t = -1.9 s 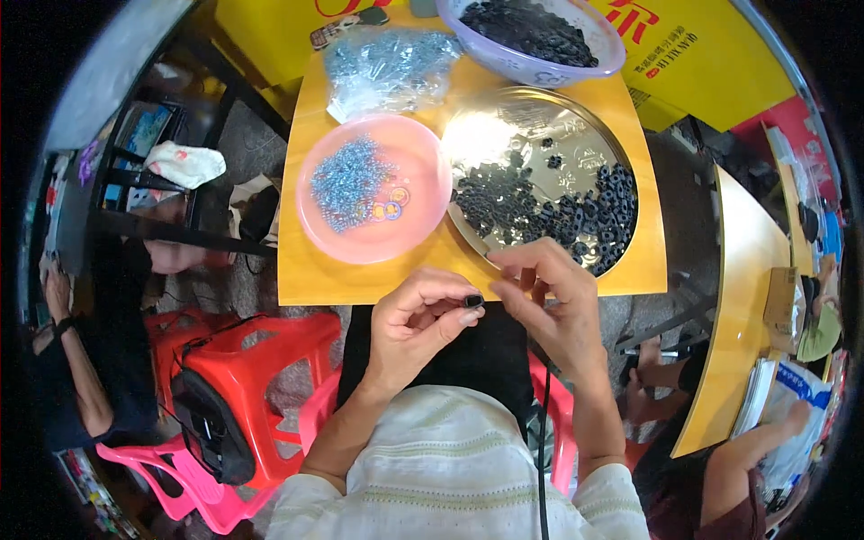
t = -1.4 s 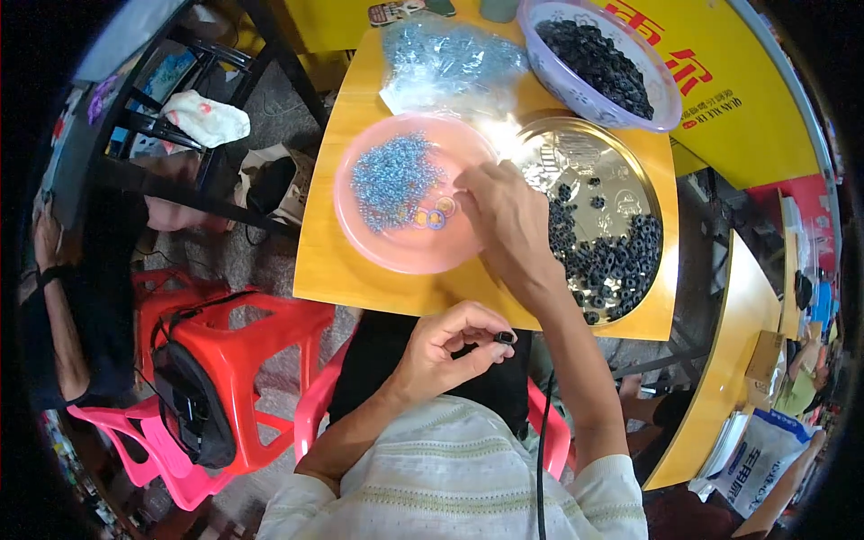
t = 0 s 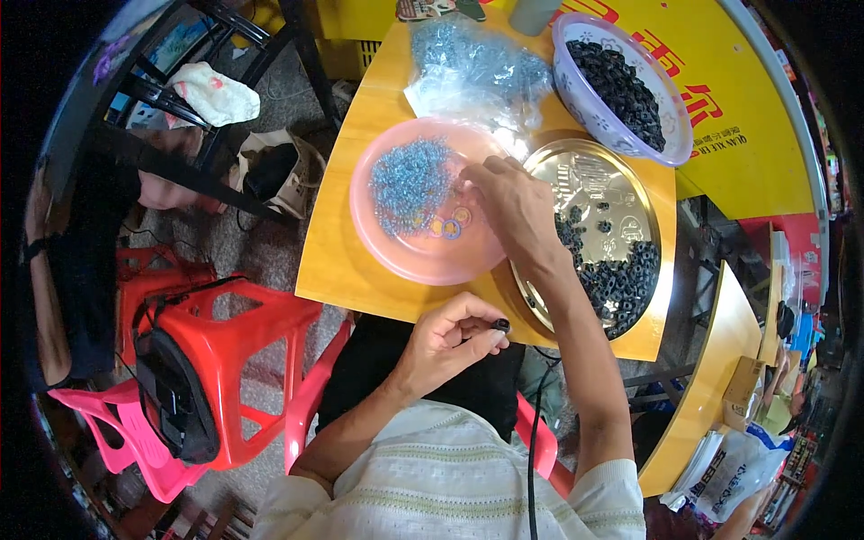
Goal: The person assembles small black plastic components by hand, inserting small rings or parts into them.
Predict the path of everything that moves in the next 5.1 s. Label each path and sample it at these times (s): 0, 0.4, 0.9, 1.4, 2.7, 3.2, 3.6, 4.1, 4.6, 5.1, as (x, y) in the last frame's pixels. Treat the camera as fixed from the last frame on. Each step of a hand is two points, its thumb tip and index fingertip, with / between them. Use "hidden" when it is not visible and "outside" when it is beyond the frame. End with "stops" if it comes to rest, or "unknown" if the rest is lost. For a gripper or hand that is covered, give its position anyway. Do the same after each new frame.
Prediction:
black plastic cord lock housing: (499, 325) (495, 318) (520, 349) (533, 376) (515, 362) (527, 376) (521, 372) (523, 364) (520, 358) (525, 338)
small metal spring: hidden (477, 196) (533, 350) hidden hidden hidden hidden hidden hidden hidden
small black plastic plunger: hidden hidden hidden hidden (558, 338) (550, 386) (541, 376) (541, 367) (537, 358) (533, 349)
left hand: (494, 338)/(500, 321) (491, 329)/(495, 314) (513, 361)/(524, 337) (526, 382)/(539, 365) (509, 371)/(518, 353) (515, 390)/(525, 368) (513, 382)/(525, 364) (512, 374)/(526, 355) (505, 365)/(512, 349) (516, 341)/(524, 334)
right hand: (478, 190)/(476, 181) (488, 204)/(487, 195) (545, 361)/(554, 353) (547, 394)/(553, 374) (565, 344)/(566, 329) (561, 394)/(565, 374) (550, 384)/(553, 368) (553, 375)/(555, 359) (536, 368)/(540, 355) (537, 354)/(543, 336)

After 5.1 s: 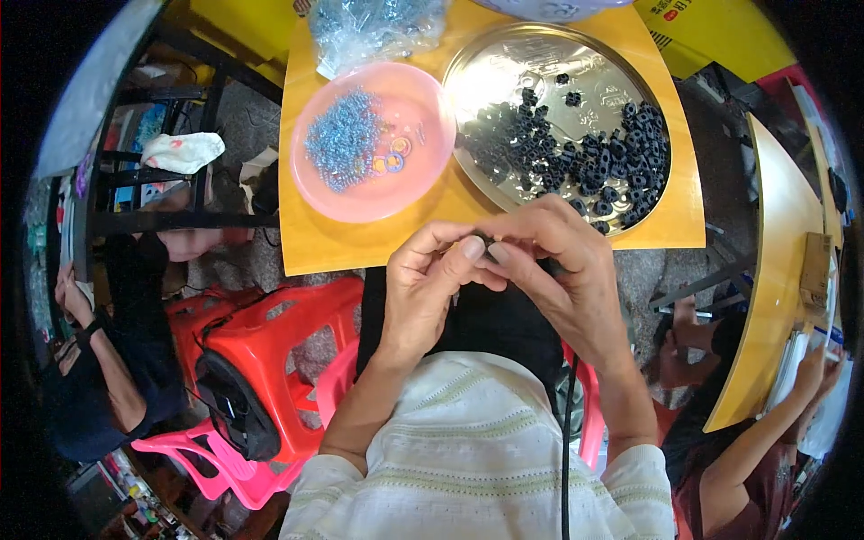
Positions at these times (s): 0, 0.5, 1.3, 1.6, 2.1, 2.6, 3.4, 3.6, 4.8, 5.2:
black plastic cord lock housing: (482, 242) (472, 222) (482, 250) (489, 252) (497, 244) (490, 268) (484, 271) (496, 246) hidden hidden
small black plastic plunger: (491, 251) (485, 229) hidden hidden hidden hidden hidden hidden hidden hidden
black plastic cord lock housing: hidden hidden hidden hidden hidden hidden hidden hidden (585, 177) (558, 233)
left hand: (475, 248)/(488, 239) (463, 226)/(465, 205) (459, 252)/(463, 235) (463, 254)/(469, 238) (474, 246)/(477, 238) (459, 263)/(472, 255) (457, 252)/(464, 256) (460, 230)/(472, 240) (460, 219)/(473, 226) (490, 256)/(495, 247)
right hand: (497, 256)/(500, 232) (497, 244)/(493, 231) (509, 263)/(503, 251) (514, 268)/(509, 253) (517, 260)/(511, 252) (515, 279)/(507, 268) (493, 287)/(480, 261) (508, 259)/(495, 229) (583, 187)/(594, 168) (554, 257)/(567, 214)

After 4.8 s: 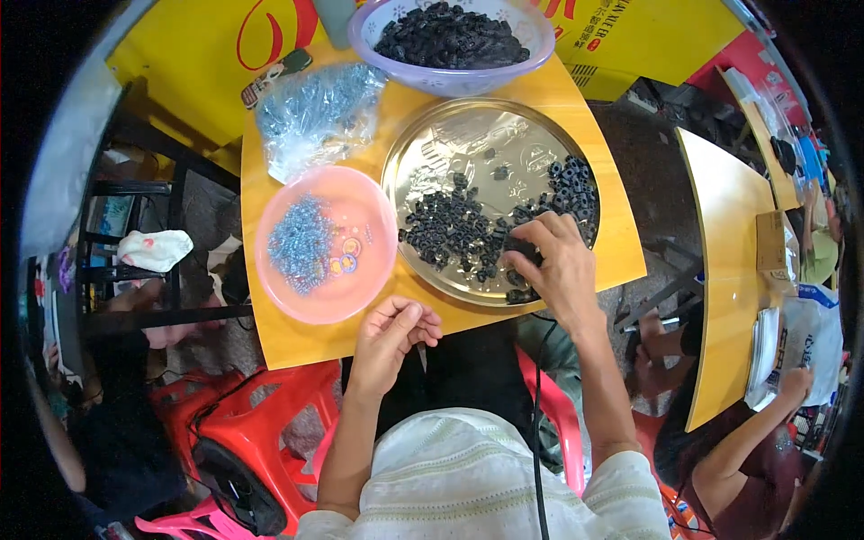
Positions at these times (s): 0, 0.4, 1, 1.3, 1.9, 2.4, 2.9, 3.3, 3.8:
black plastic cord lock housing: (517, 247) (492, 315) (430, 361) (435, 362) (444, 342) (437, 348) (437, 344) (432, 357) (433, 389)
small metal spring: hidden hidden hidden hidden hidden (358, 239) (401, 337) (417, 358) hidden
left hand: (411, 307)/(423, 311) (439, 341)/(443, 332) (428, 376)/(422, 353) (428, 374)/(428, 348) (358, 240)/(358, 224) (360, 244)/(358, 234) (389, 339)/(386, 329) (409, 366)/(405, 356) (429, 400)/(422, 361)
right hand: (517, 256)/(525, 238) (492, 336)/(498, 297) (451, 366)/(438, 351) (447, 364)/(438, 350) (452, 349)/(451, 335) (446, 357)/(445, 340) (448, 353)/(445, 337) (446, 363)/(439, 349) (448, 392)/(443, 384)

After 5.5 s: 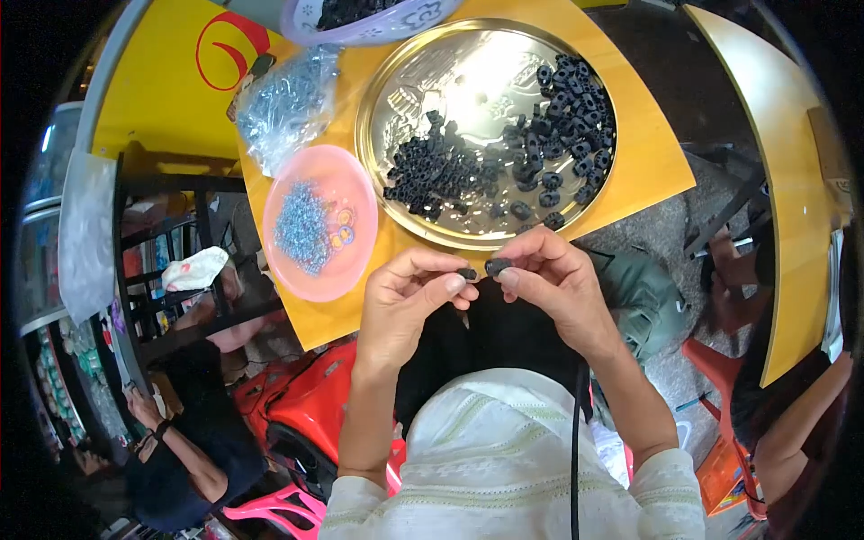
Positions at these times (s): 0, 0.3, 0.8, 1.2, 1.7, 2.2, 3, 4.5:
black plastic cord lock housing: (497, 267) (478, 289) (468, 308) (466, 311) (466, 299) (458, 325) (456, 322) hidden
small black plastic plunger: (466, 274) (458, 292) (453, 307) (455, 314) (455, 298) hidden hidden hidden
left hand: (457, 275)/(458, 260) (445, 296)/(447, 281) (439, 312)/(440, 300) (448, 328)/(451, 319) (452, 311)/(453, 300) (434, 327)/(443, 321) (437, 325)/(446, 319) (445, 274)/(452, 267)
right hand: (507, 274)/(503, 260) (492, 294)/(483, 282) (482, 311)/(474, 303) (476, 312)/(470, 308) (478, 302)/(473, 297) (473, 328)/(466, 319) (461, 327)/(460, 318) (535, 151)/(535, 128)

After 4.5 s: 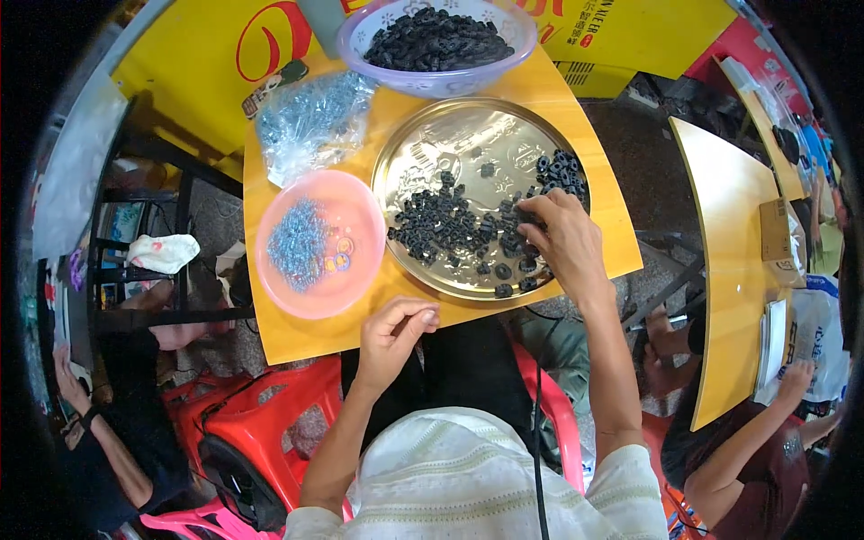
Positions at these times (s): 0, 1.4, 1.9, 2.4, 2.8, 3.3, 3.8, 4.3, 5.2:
black plastic cord lock housing: (522, 217) (429, 316) (424, 313) (440, 296) (432, 307) (420, 323) (430, 331) (484, 265) (484, 276)
small metal spring: hidden hidden hidden hidden (398, 303) (403, 326) hidden hidden hidden
left hand: (428, 314)/(435, 309) (418, 334)/(411, 313) (372, 306)/(372, 295) (357, 250)/(354, 242) (388, 308)/(391, 296) (393, 334)/(396, 322) (423, 336)/(426, 307) (478, 174)/(479, 162) (437, 257)/(443, 236)
right hand: (526, 224)/(529, 206) (444, 321)/(440, 303) (435, 321)/(429, 309) (453, 299)/(445, 292) (447, 311)/(441, 299) (434, 330)/(428, 318) (446, 331)/(434, 321) (495, 274)/(491, 263) (493, 287)/(490, 271)

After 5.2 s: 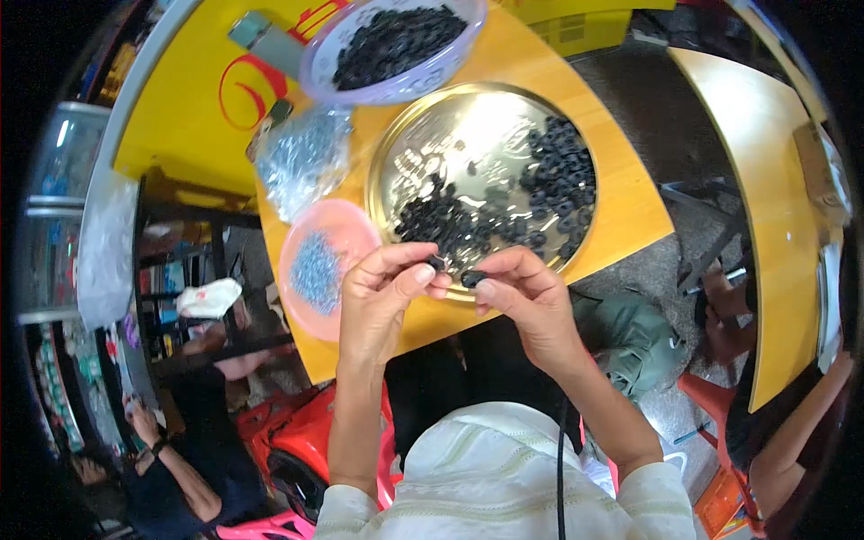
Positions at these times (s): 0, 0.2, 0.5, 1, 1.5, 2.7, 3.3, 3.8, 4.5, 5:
black plastic cord lock housing: (474, 279) (449, 305) (435, 326) (431, 335) (434, 337) (427, 339) (421, 369) (453, 282) hidden hidden
small black plastic plunger: (436, 263) (423, 311) (414, 334) (417, 341) (420, 342) (416, 344) hidden hidden hidden hidden
left hand: (422, 269)/(426, 245) (410, 318)/(413, 302) (402, 341)/(402, 323) (406, 346)/(406, 332) (407, 348)/(406, 337) (405, 349)/(407, 340) (402, 368)/(414, 358) (438, 325)/(447, 313) (460, 329)/(460, 318) (456, 323)/(459, 314)
right hand: (485, 289)/(481, 272) (464, 315)/(457, 295) (451, 332)/(444, 313) (448, 339)/(438, 324) (448, 338)/(438, 328) (439, 341)/(435, 334) (429, 374)/(408, 360) (467, 285)/(457, 271) (449, 100)/(451, 95) (524, 238)/(528, 217)

